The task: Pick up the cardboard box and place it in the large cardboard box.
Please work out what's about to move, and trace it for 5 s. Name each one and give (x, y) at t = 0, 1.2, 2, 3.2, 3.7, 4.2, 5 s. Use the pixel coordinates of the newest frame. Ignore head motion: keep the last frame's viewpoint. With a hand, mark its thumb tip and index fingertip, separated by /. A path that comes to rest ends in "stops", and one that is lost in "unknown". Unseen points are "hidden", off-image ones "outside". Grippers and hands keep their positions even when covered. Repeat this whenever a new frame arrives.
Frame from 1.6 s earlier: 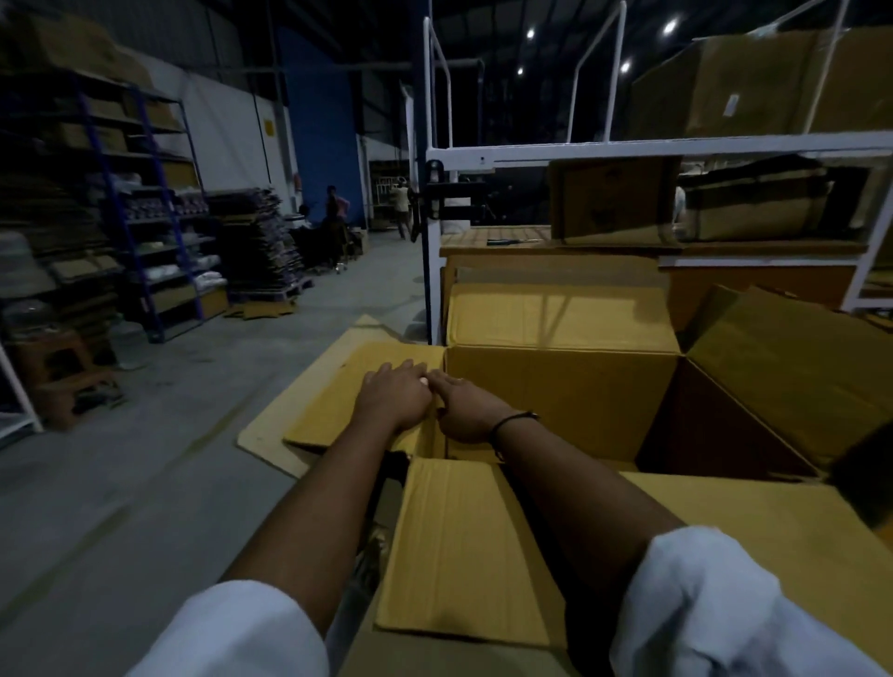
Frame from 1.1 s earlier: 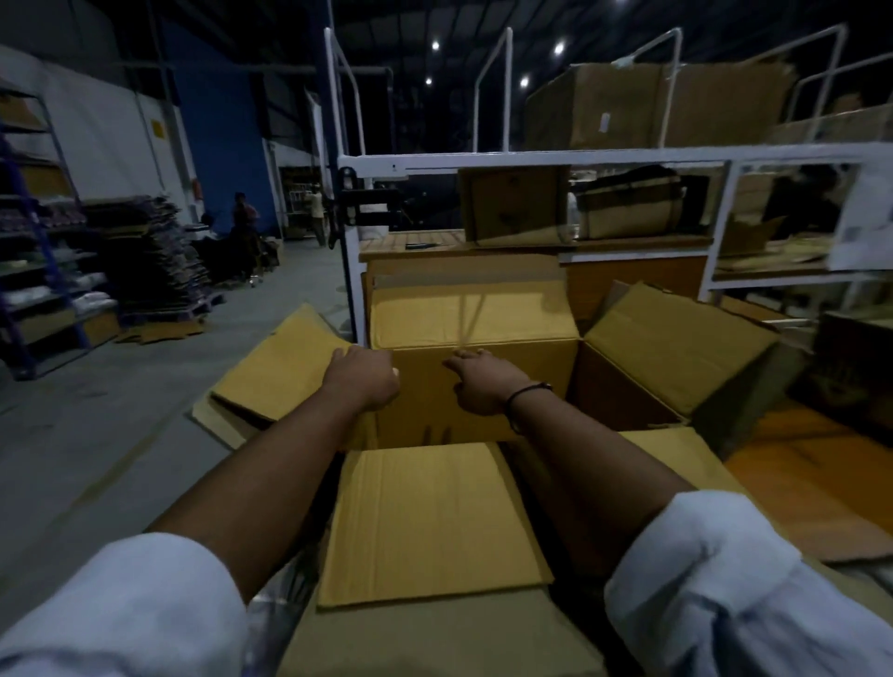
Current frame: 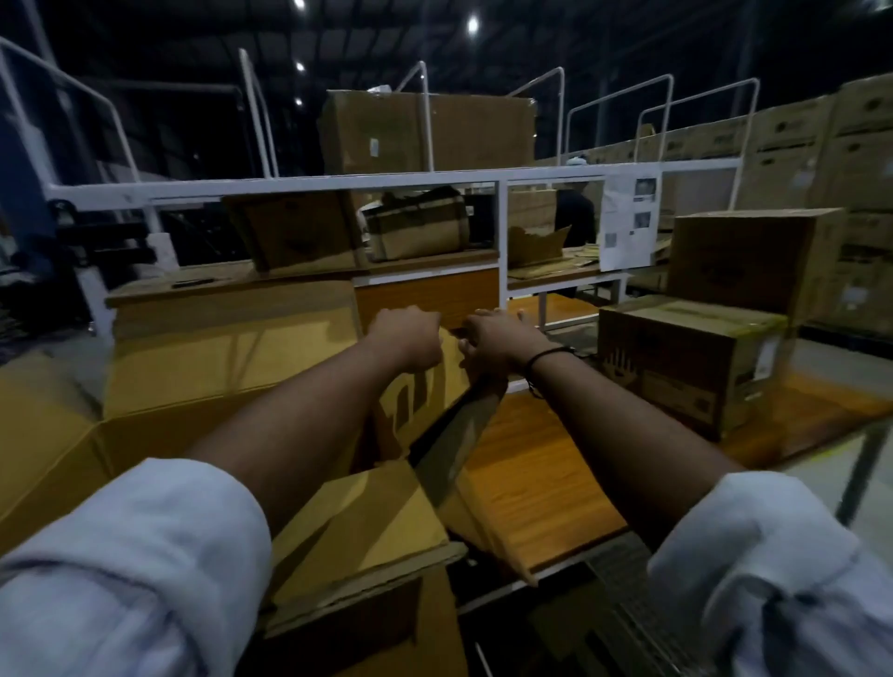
small brown cardboard box with yellow tape: (688, 363) (688, 363) (682, 351) (619, 357) (608, 371) (614, 353) (609, 362)
large open yellow cardboard box: (251, 447) hidden hidden hidden (378, 325) stops
left hand: (441, 339)/(437, 325) (643, 357)/(630, 337) (606, 329)/(611, 298) (568, 368)/(556, 347) (602, 415)/(563, 399) (602, 384)/(570, 362) (587, 375)/(553, 351)
right hand: (458, 344)/(462, 335) (693, 356)/(701, 336) (702, 358)/(725, 336) (675, 352)/(679, 326) (681, 405)/(703, 361) (682, 380)/(683, 345) (659, 365)/(662, 336)

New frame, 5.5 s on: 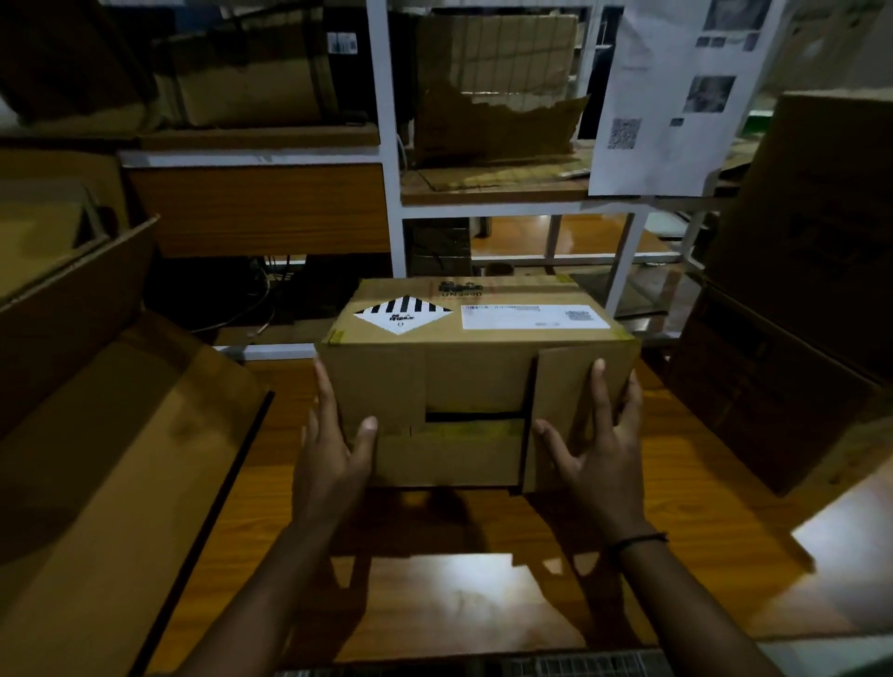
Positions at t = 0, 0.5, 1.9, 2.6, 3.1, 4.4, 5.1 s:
small brown cardboard box with yellow tape: (474, 380) (459, 402) (464, 393) (464, 392) (472, 388) (471, 392) (464, 386)
left hand: (378, 411)/(311, 359) (403, 355)/(369, 317) (464, 343)/(435, 312) (453, 317)/(430, 342) (455, 432)/(435, 350) (421, 416)/(377, 367) (410, 408)/(362, 365)
right hand: (542, 425)/(602, 364) (516, 349)/(548, 308) (570, 328)/(597, 312) (470, 340)/(490, 326) (452, 415)/(465, 352) (476, 409)/(511, 375) (453, 411)/(458, 361)

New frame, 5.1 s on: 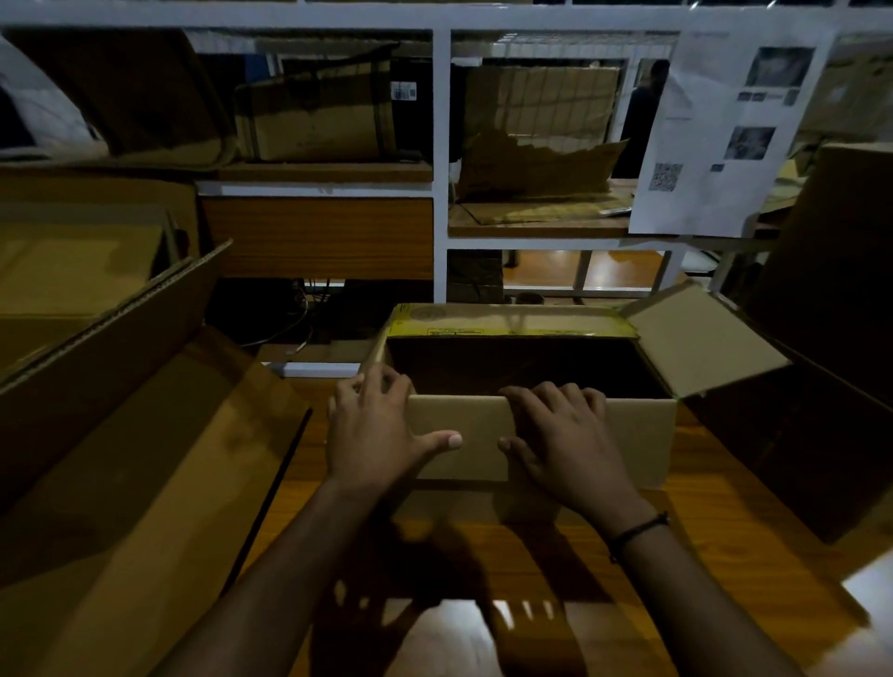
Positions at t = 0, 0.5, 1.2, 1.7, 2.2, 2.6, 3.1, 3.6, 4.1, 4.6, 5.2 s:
small brown cardboard box with yellow tape: (513, 412) (543, 448) (520, 430) (521, 446) (516, 448) (519, 447) (516, 446) (539, 430) (533, 398) stops
left hand: (462, 431)/(415, 387) (488, 412)/(460, 425) (480, 325)/(491, 318) (481, 329)/(487, 328) (454, 329)/(452, 321) (470, 332)/(476, 317) (480, 330)/(489, 315) (507, 413)/(494, 443) (480, 375)/(468, 413) (487, 406)/(477, 415) (476, 402)/(456, 414)
right hand: (502, 436)/(508, 388) (530, 482)/(524, 440) (531, 332)/(524, 314) (529, 335)/(522, 317) (576, 337)/(573, 331) (553, 341)/(546, 319) (530, 334)/(525, 308) (549, 428)/(550, 427) (542, 398)/(555, 420) (542, 430)/(547, 407) (573, 413)/(580, 413)

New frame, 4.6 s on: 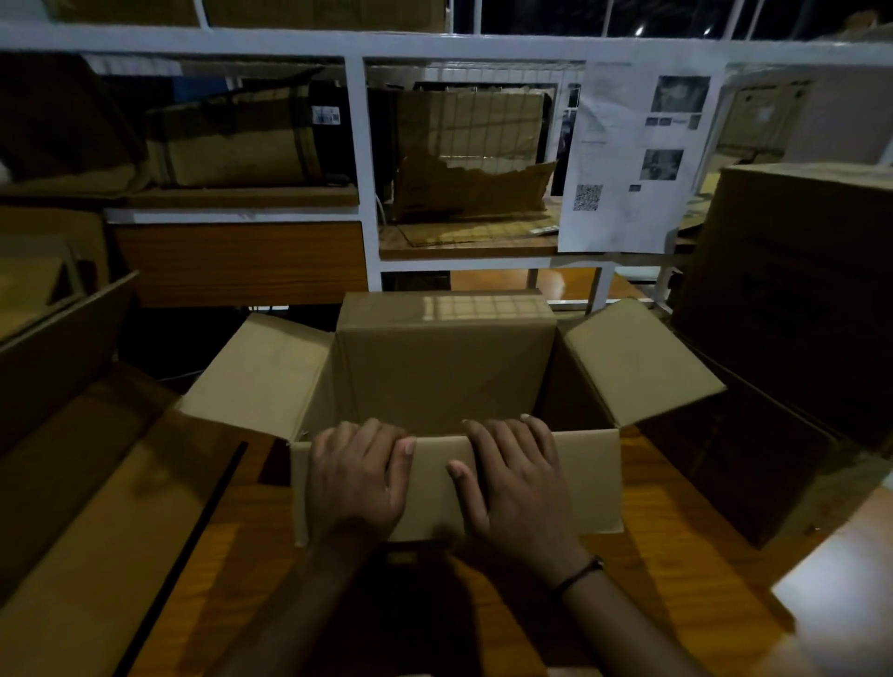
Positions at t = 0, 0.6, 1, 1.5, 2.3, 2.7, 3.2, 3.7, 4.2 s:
left hand: (403, 437)/(397, 446) (392, 433)/(376, 446) (393, 435)/(351, 445) (393, 432)/(351, 438) (252, 434)/(248, 415) (369, 492)/(337, 424) (400, 493)/(373, 414) (400, 506)/(360, 409) (409, 497)/(339, 407)
right hand: (458, 459)/(468, 434) (490, 440)/(500, 438) (528, 442)/(566, 415) (529, 441)/(565, 404) (621, 400)/(625, 414) (590, 409)/(598, 400) (515, 465)/(551, 407) (513, 470)/(555, 405) (506, 483)/(550, 411)

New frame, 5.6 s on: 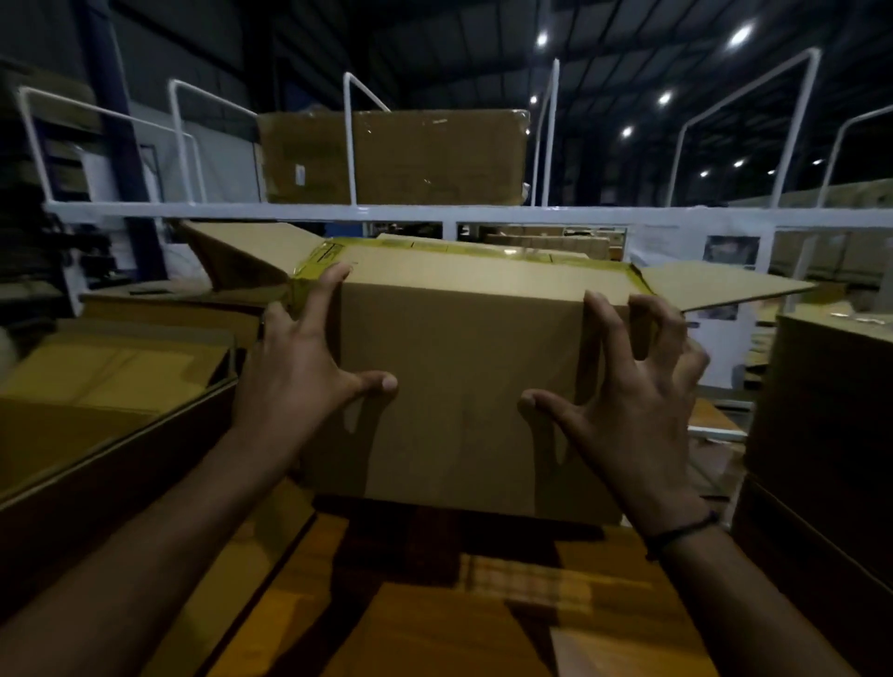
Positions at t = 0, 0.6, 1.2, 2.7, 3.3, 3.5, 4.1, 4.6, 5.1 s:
small brown cardboard box with yellow tape: (467, 377) (225, 268) outside outside outside outside outside outside outside
left hand: (396, 379)/(343, 259) (152, 247)/(79, 97) outside outside outside outside outside outside outside
right hand: (529, 396)/(597, 298) (293, 274)/(358, 165) outside/(45, 193) outside outside outside outside outside outside

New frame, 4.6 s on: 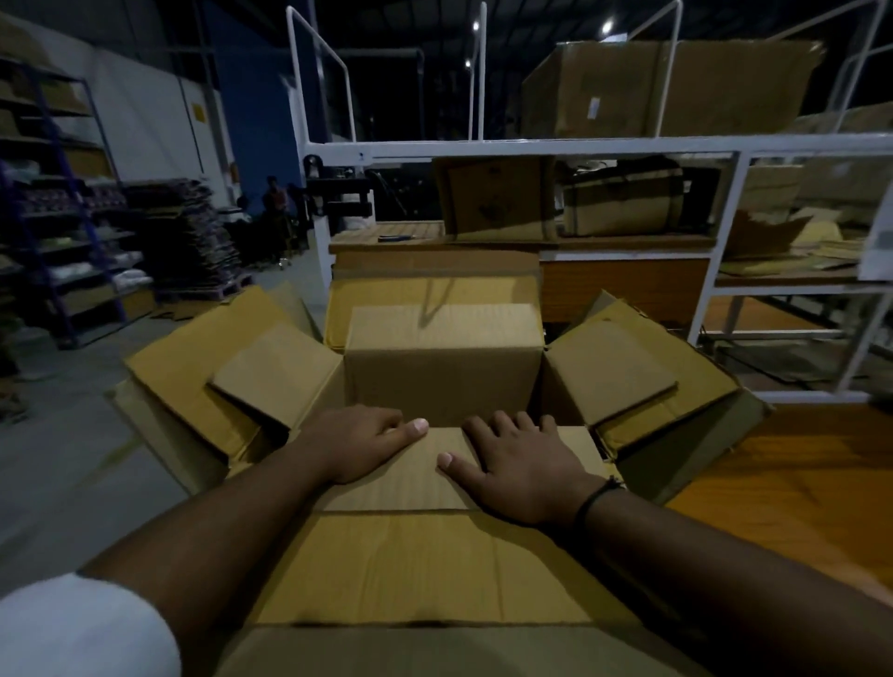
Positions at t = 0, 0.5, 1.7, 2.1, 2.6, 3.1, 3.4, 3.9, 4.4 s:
small brown cardboard box with yellow tape: (444, 398) (417, 402) (437, 419) (433, 412) (434, 410) (421, 399) (423, 398) (425, 400) (437, 395)
left hand: (428, 420)/(403, 445) (422, 418)/(392, 439) (444, 374)/(436, 326) (435, 376)/(434, 325) (437, 374)/(434, 334) (350, 383)/(326, 376) (348, 379)/(326, 380) (354, 371)/(338, 390) (365, 364)/(344, 392)
right hand: (442, 455)/(466, 426) (442, 454)/(463, 419) (433, 373)/(446, 340) (467, 378)/(480, 351) (501, 386)/(537, 362) (364, 403)/(390, 379) (362, 402)/(392, 403) (396, 416)/(429, 427) (441, 401)/(464, 381)

